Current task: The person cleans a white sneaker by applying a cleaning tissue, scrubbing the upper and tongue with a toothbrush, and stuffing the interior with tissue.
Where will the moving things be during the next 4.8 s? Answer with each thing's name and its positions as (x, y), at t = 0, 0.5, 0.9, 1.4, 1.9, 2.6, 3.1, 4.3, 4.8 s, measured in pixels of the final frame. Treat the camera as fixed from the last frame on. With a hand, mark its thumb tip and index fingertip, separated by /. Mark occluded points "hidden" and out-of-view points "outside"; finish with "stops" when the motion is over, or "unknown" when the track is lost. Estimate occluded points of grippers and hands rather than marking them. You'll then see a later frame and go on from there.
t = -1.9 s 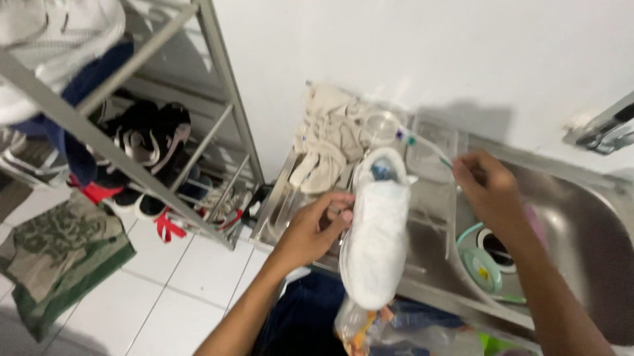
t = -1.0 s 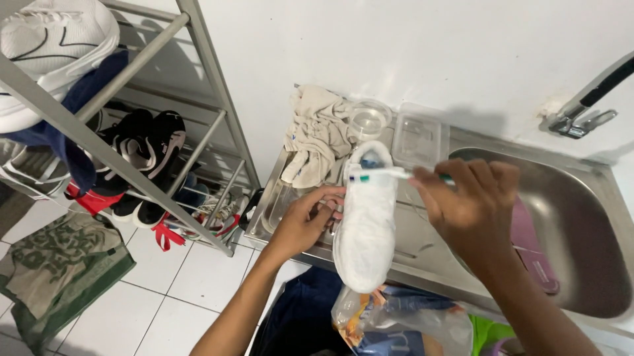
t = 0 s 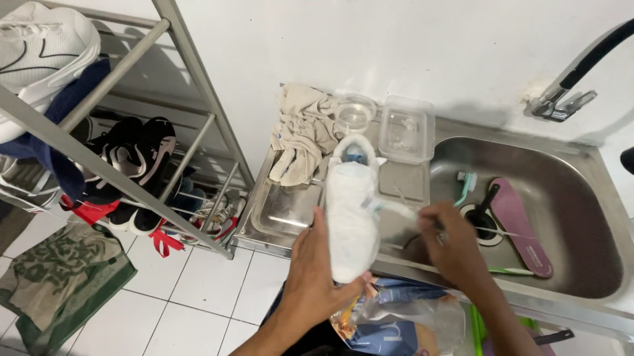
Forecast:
white sneaker: (353, 212) (336, 206) (336, 205) (337, 204) (334, 202) (335, 206) (335, 204) (347, 208) (381, 206)
white and teal toothbrush: (404, 212) (380, 202) (383, 113) (410, 129) (387, 173) (391, 164) (374, 180) (397, 207) (463, 197)
left hand: (370, 279)/(315, 212) (340, 265)/(290, 203) (343, 267)/(292, 203) (338, 266)/(299, 205) (331, 263)/(295, 206) (334, 264)/(299, 206) (337, 266)/(300, 205) (356, 282)/(314, 210) (342, 232)/(344, 214)
right hand: (422, 220)/(422, 218) (399, 206)/(398, 208) (410, 108)/(408, 116) (430, 147)/(431, 156) (402, 192)/(402, 201) (407, 176)/(404, 182) (397, 186)/(394, 190) (408, 223)/(400, 230) (470, 213)/(454, 215)

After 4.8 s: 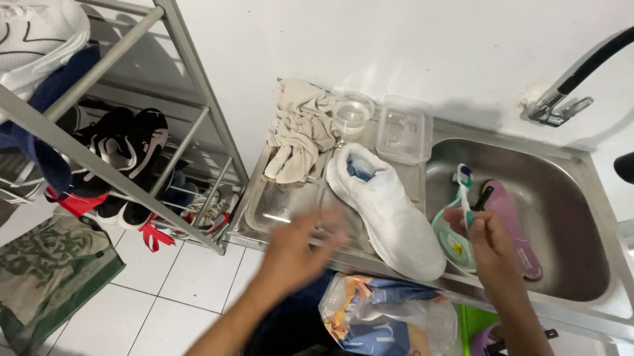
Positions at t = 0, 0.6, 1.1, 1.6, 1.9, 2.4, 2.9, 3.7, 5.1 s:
white sneaker: (384, 211) (389, 214) (384, 212) (382, 204) (383, 194) (386, 203) (386, 201) (387, 201) (372, 185)
white and teal toothbrush: (466, 203) (465, 218) (447, 249) (432, 227) (377, 229) (405, 224) (384, 246) (385, 241) (359, 229)
left hand: (344, 237)/(346, 217) (346, 210)/(344, 151) (342, 235)/(334, 180) (348, 224)/(334, 182) (348, 214)/(326, 173) (352, 228)/(332, 186) (355, 237)/(335, 187) (353, 239)/(334, 189) (341, 202)/(327, 176)
right hand: (472, 219)/(456, 221) (472, 237)/(465, 242) (440, 253)/(444, 244) (431, 255)/(434, 246) (387, 255)/(387, 247) (412, 253)/(413, 242) (402, 275)/(400, 255) (423, 271)/(406, 249) (366, 251)/(367, 236)

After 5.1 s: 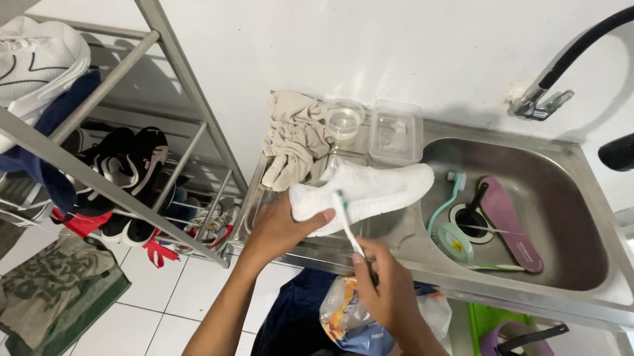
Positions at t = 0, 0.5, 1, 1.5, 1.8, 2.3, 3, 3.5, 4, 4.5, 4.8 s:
white sneaker: (361, 194) (364, 197) (369, 215) (366, 223) (364, 232) (362, 235) (366, 240) (345, 238) (327, 223) (333, 221) (340, 221)
white and teal toothbrush: (353, 237) (391, 239) (454, 227) (451, 210) (413, 229) (425, 209) (452, 213) (452, 211) (384, 177) (386, 184) (386, 184)
left hand: (330, 212)/(317, 187) (332, 219)/(316, 190) (323, 241)/(312, 187) (316, 242)/(317, 185) (306, 246)/(313, 201) (304, 235)/(313, 208) (303, 239)/(313, 210) (306, 269)/(287, 219) (313, 264)/(269, 238) (350, 286)/(288, 230) (347, 280)/(321, 238)
right hand: (360, 259)/(361, 244) (403, 265)/(398, 255) (475, 251)/(466, 248) (475, 232)/(467, 225) (447, 245)/(438, 236) (469, 222)/(457, 217) (491, 226)/(478, 219) (482, 228)/(469, 221) (402, 185)/(399, 183) (397, 255)/(389, 245) (374, 285)/(374, 253)

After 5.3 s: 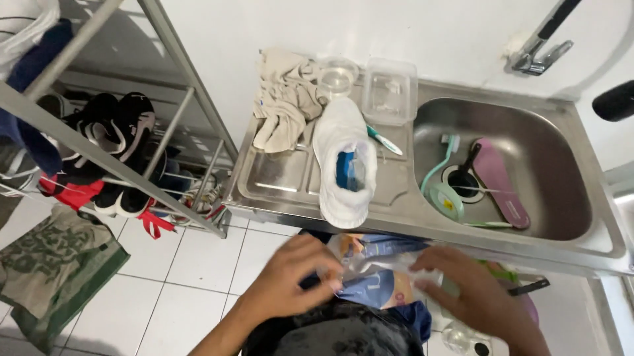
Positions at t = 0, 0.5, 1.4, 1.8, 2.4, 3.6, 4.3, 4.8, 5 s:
white tissue sheet: (374, 265) (374, 270) (415, 229) (401, 241) (393, 182) (364, 213) (357, 235) (355, 225) (349, 221)
left hand: (340, 274)/(338, 266) (361, 285)/(362, 262) (360, 202)/(370, 211) (359, 232)/(369, 207) (311, 149)/(343, 149) (315, 189)/(319, 164) (290, 220)/(320, 223) (300, 200)/(315, 202) (312, 190)/(314, 196)
right hand: (419, 278)/(412, 270) (394, 279)/(399, 267) (480, 163)/(431, 163) (445, 230)/(426, 211) (449, 186)/(437, 159) (421, 216)/(420, 206) (403, 227)/(400, 213) (404, 210)/(391, 204) (400, 201)/(389, 190)

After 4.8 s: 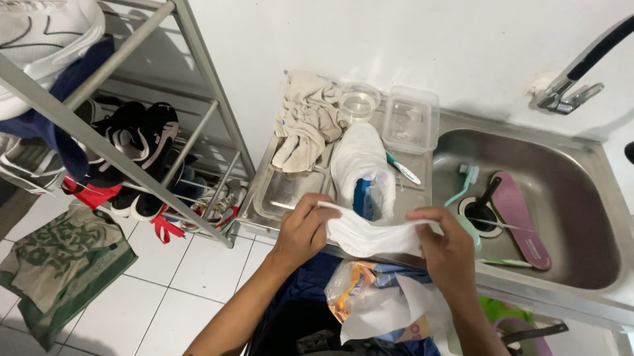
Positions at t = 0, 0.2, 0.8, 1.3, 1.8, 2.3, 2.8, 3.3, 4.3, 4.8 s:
white sneaker: (363, 174) (363, 174) (363, 174) (363, 174) (363, 174) (363, 174) (363, 174) (363, 174) (363, 174) (368, 192)
white tissue sheet: (373, 236) (368, 233) (372, 225) (364, 231) (364, 237) (362, 240) (362, 249) (366, 243) stops
left hand: (320, 208)/(335, 211) (333, 199)/(335, 205) (364, 250)/(359, 248) (358, 226)/(363, 210) (362, 221)/(360, 219) (360, 234)/(360, 213) (362, 237)/(352, 221) (362, 243)/(351, 224) (358, 242)/(363, 249) (345, 205)/(341, 232)
right hand: (421, 227)/(409, 220) (417, 217)/(408, 206) (395, 240)/(387, 253) (391, 227)/(387, 212) (379, 223)/(376, 219) (377, 240)/(371, 224) (375, 241)/(375, 242) (379, 239)/(383, 239) (420, 237)/(382, 254) (409, 201)/(400, 235)

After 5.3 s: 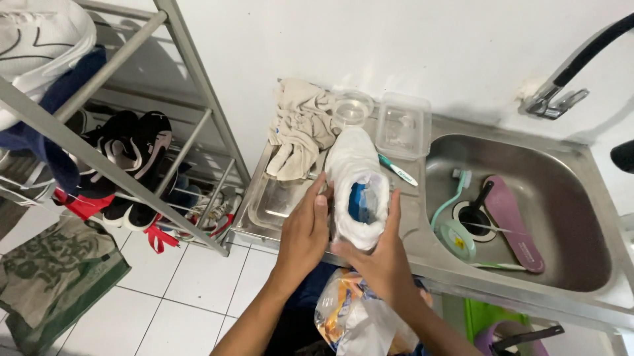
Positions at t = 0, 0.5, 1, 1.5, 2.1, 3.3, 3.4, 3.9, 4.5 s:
white sneaker: (357, 188) (374, 214) (371, 215) (376, 212) (380, 213) (381, 214) (380, 215) (381, 217) (376, 219)
white tissue sheet: (361, 235) (425, 251) (435, 236) (433, 231) (437, 218) (437, 229) (437, 229) (431, 232) (425, 234)
left hand: (323, 197)/(326, 174) (314, 186)/(304, 153) (315, 209)/(306, 164) (339, 254)/(333, 176) (340, 252)/(340, 176) (339, 261)/(342, 175) (338, 260)/(341, 176) (343, 255)/(347, 171) (340, 255)/(350, 176)
right hand: (337, 245)/(401, 191) (421, 263)/(450, 194) (486, 225)/(448, 181) (484, 225)/(444, 180) (462, 232)/(453, 181) (403, 253)/(455, 177) (405, 248)/(456, 178) (400, 248)/(432, 186) (400, 256)/(432, 182)

